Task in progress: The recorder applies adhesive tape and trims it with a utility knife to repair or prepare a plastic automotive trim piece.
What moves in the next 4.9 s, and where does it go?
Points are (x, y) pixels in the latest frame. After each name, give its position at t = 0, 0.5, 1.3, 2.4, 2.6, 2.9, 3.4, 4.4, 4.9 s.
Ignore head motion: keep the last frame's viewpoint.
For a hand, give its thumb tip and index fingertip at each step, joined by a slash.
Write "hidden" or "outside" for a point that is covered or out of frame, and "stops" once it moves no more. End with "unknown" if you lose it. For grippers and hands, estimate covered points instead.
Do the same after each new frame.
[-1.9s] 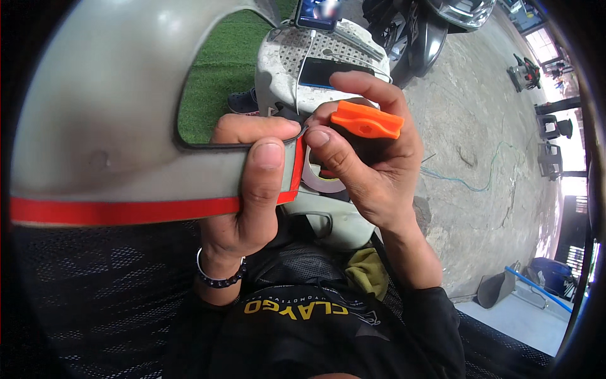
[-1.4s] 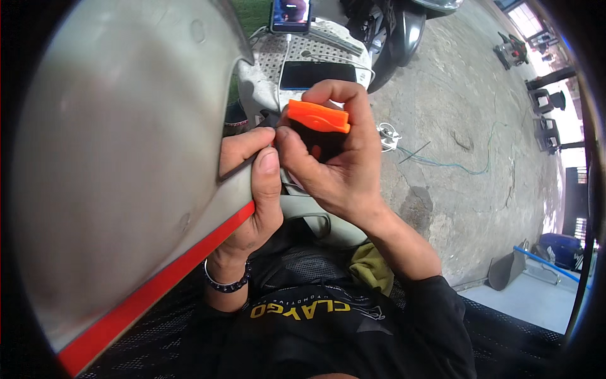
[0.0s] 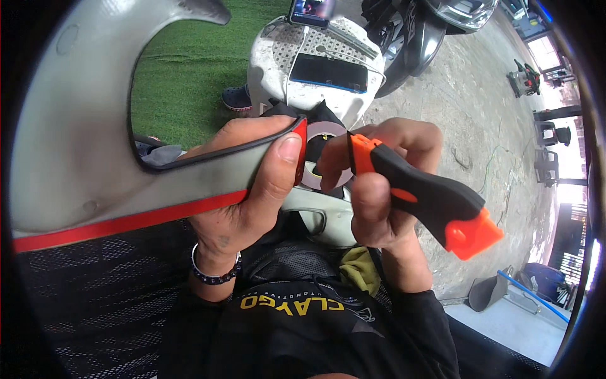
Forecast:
grey plastic trim piece with red tape edge: (71, 123) (99, 118) (109, 107) (50, 147) (50, 148) (51, 149) (56, 148) (109, 88) (303, 60)
orange and black utility scraper knife: (421, 192) (411, 179) (381, 180) (262, 198) (266, 207) (274, 205) (347, 176) (393, 150) (393, 108)
left hand: (290, 137)/(284, 121) (306, 146)/(303, 131) (287, 148)/(287, 131) (216, 145)/(220, 135) (222, 148)/(227, 138) (227, 145)/(232, 137) (255, 148)/(253, 136) (289, 164)/(293, 158) (324, 197)/(318, 190)
right hand: (380, 174)/(376, 127) (339, 169)/(361, 133) (306, 162)/(333, 129) (242, 161)/(234, 115) (253, 164)/(244, 120) (260, 157)/(260, 131) (280, 156)/(292, 118) (335, 143)/(336, 125) (367, 95)/(358, 87)

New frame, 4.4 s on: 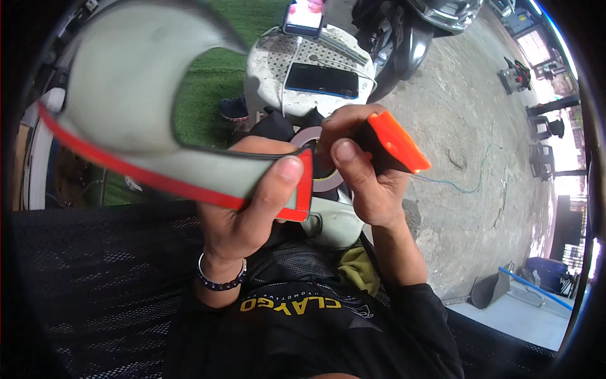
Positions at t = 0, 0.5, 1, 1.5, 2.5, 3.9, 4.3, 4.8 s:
grey plastic trim piece with red tape edge: (123, 90) (301, 68) (317, 60) (307, 59) (296, 71) (376, 46) (384, 48) (388, 67)
orange and black utility scraper knife: (386, 147) (385, 110) (385, 107) (373, 107) (358, 106) (415, 117) (415, 126) (414, 138)
left hand: (292, 162)/(295, 157) (324, 196)/(318, 190) (328, 184)/(321, 186) (320, 175)/(313, 186) (307, 172)/(306, 180) (285, 147)/(297, 133) (278, 137)/(292, 139) (297, 132)/(309, 129)
right hand: (333, 142)/(333, 126) (361, 99)/(353, 92) (367, 92)/(360, 94) (358, 93)/(352, 94) (341, 90)/(335, 93) (404, 96)/(393, 100) (400, 104)/(388, 111) (401, 119)/(391, 127)

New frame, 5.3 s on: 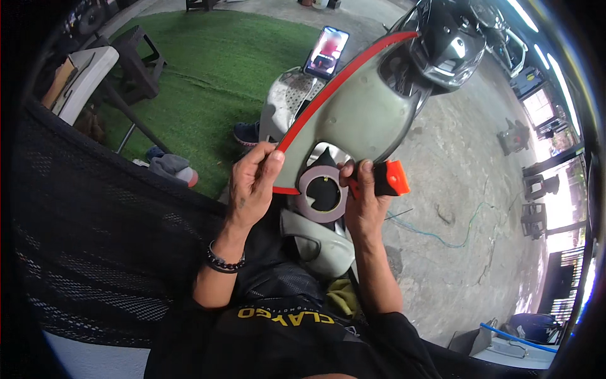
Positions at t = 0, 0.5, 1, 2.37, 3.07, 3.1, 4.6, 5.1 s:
grey plastic trim piece with red tape edge: (360, 118) (277, 136) (272, 144) (291, 117) (283, 126) (278, 129) (259, 151) (247, 165)
orange and black utility scraper knife: (381, 180) (312, 190) (316, 182) (330, 159) (330, 164) (327, 167) (316, 182) (310, 186)
left hand: (280, 152)/(281, 161) (223, 171)/(231, 171) (237, 169)/(252, 169) (237, 147)/(257, 147) (239, 145)/(257, 144) (238, 144)/(256, 142) (214, 121)/(226, 121) (202, 92)/(223, 105)
right hand: (369, 162)/(358, 164) (291, 180)/(293, 187) (294, 179)/(292, 185) (305, 151)/(297, 154) (303, 160)/(296, 156) (301, 162)/(294, 159) (287, 183)/(291, 190) (285, 188)/(287, 196)

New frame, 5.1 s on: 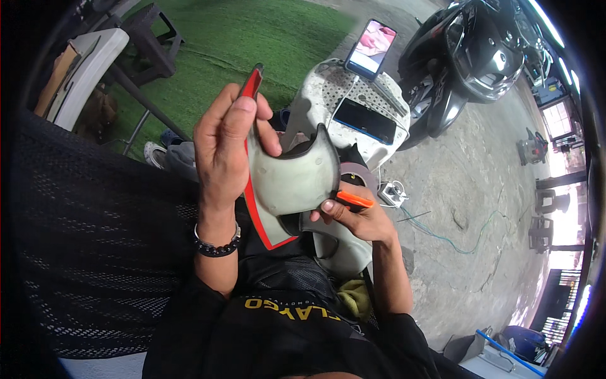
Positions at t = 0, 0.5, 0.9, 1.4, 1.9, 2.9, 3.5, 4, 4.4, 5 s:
grey plastic trim piece with red tape edge: (292, 182) (323, 187) (330, 197) (370, 192) (376, 192) (367, 194) (354, 182) (343, 167) (326, 170) (333, 181)
orange and black utility scraper knife: (351, 202) (376, 205) (383, 208) (421, 199) (430, 197) (422, 186) (407, 185) (396, 180) (380, 189) (387, 192)
left hand: (244, 95)/(268, 112) (238, 107)/(258, 114) (235, 139)/(255, 147) (282, 149)/(296, 153) (293, 140)/(309, 144) (302, 143)/(313, 148) (287, 125)/(296, 127) (273, 103)/(290, 113) (244, 96)/(264, 108) (237, 111)/(253, 124)
right hand: (326, 203)/(325, 209) (355, 211)/(353, 213) (362, 215)/(362, 216) (397, 207)/(396, 204) (411, 201)/(407, 193) (404, 187)/(400, 184) (389, 187)/(388, 192) (377, 183)/(374, 186) (360, 196)/(356, 188) (368, 199)/(365, 195)

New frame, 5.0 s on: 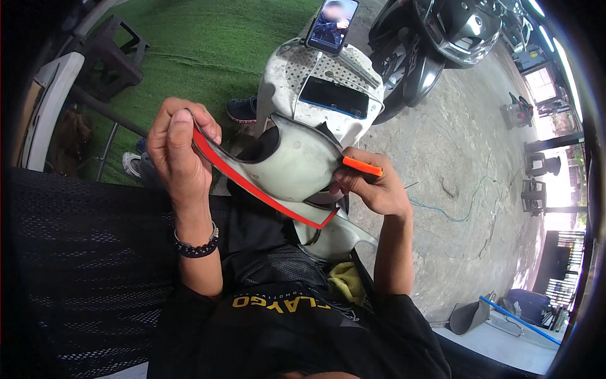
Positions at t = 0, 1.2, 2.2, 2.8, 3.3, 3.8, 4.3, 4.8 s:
grey plastic trim piece with red tape edge: (295, 166) (311, 163) (319, 153) (317, 163) (317, 157) (324, 160) (320, 158) (329, 161)
orange and black utility scraper knife: (361, 169) (384, 168) (392, 158) (380, 157) (387, 156) (401, 161) (399, 162) (385, 143)
left hand: (179, 110)/(199, 120) (189, 101)/(212, 106) (217, 113)/(248, 84) (243, 143)/(271, 99) (228, 111)/(255, 91) (229, 115)/(238, 105) (230, 119)/(232, 101) (254, 124)/(255, 79)
right hand: (340, 179)/(337, 175) (355, 173)/(351, 172) (364, 161)/(350, 151) (359, 164)/(343, 159) (365, 161)/(351, 149) (371, 165)/(369, 152) (369, 166)/(365, 153) (371, 152)/(359, 140)

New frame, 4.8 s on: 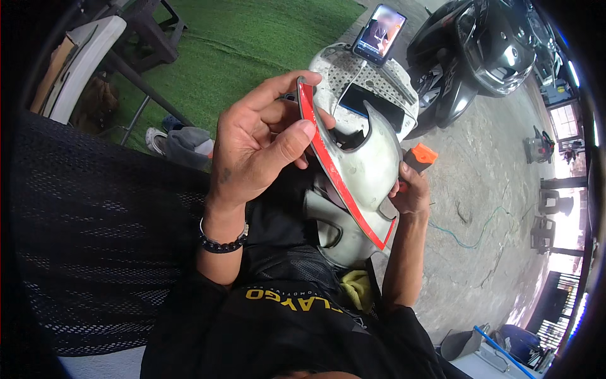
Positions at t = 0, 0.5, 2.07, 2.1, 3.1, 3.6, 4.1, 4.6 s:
grey plastic trim piece with red tape edge: (367, 169) (367, 165) (377, 162) (377, 162) (342, 153) (335, 156) (333, 158) (330, 154)
orange and black utility scraper knife: (418, 159) (433, 171) (440, 173) (440, 173) (413, 182) (404, 184) (400, 182) (392, 168)
left hand: (311, 120)/(314, 76) (284, 113)/(290, 103) (303, 115)/(309, 90) (303, 115)/(309, 88) (266, 91)/(291, 96) (265, 91)/(284, 91) (263, 96)/(280, 85) (230, 108)/(314, 101)
right hand: (403, 166)/(393, 153) (410, 170)/(406, 154) (416, 169)/(411, 159) (415, 168)/(411, 159) (382, 182)/(382, 165) (373, 184)/(374, 181) (372, 183)/(371, 179) (368, 166)/(359, 159)

